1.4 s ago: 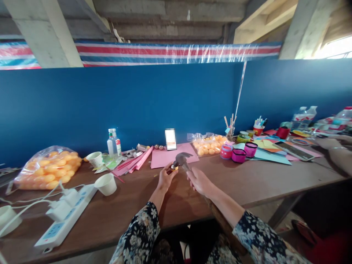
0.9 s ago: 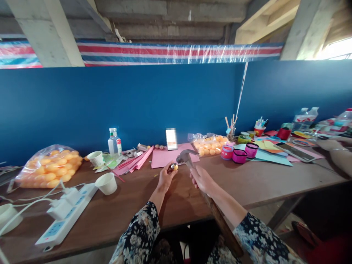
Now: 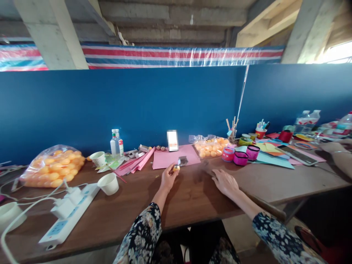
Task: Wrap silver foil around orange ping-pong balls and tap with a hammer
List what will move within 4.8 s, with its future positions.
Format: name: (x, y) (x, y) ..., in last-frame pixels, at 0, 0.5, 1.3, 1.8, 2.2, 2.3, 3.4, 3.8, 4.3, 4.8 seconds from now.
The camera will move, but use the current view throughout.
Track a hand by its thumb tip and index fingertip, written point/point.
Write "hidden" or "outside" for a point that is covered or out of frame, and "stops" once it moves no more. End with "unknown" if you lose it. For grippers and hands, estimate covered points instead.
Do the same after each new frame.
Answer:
right hand: (214, 177)/(213, 172) (214, 171)/(212, 165) (177, 169)/(177, 165) (179, 169)/(178, 165) (178, 169)/(178, 165) (178, 169)/(178, 165) (184, 162)/(184, 161) (188, 160)/(186, 160) unknown

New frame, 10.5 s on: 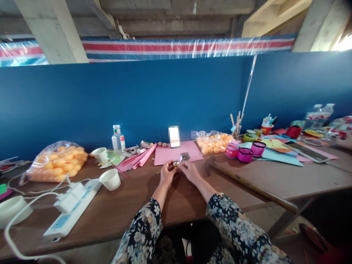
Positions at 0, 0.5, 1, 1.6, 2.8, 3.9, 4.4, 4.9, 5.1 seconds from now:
right hand: (180, 165)/(179, 168) (180, 165)/(179, 167) (180, 166)/(180, 168) (181, 165)/(180, 168) (183, 162)/(180, 163) (182, 164)/(179, 162) (191, 154)/(189, 153) unknown

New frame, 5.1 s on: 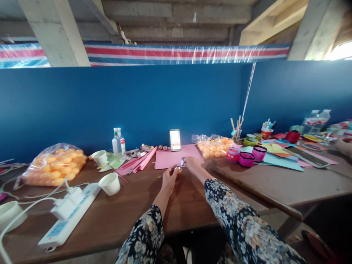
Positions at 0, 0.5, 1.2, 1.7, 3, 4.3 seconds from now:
right hand: (185, 165)/(185, 165) (187, 162)/(186, 162) (190, 164)/(187, 164) (190, 182)/(186, 182) (185, 170)/(183, 170) (183, 171)/(181, 171)

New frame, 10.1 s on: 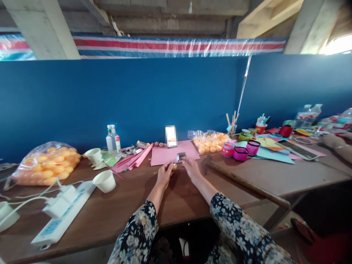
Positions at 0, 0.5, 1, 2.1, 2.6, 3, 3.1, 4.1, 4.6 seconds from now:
right hand: (183, 161)/(182, 158) (183, 157)/(183, 158) (182, 156)/(183, 157) (182, 157)/(181, 155) (182, 157)/(181, 158) (178, 164)/(177, 165) stops

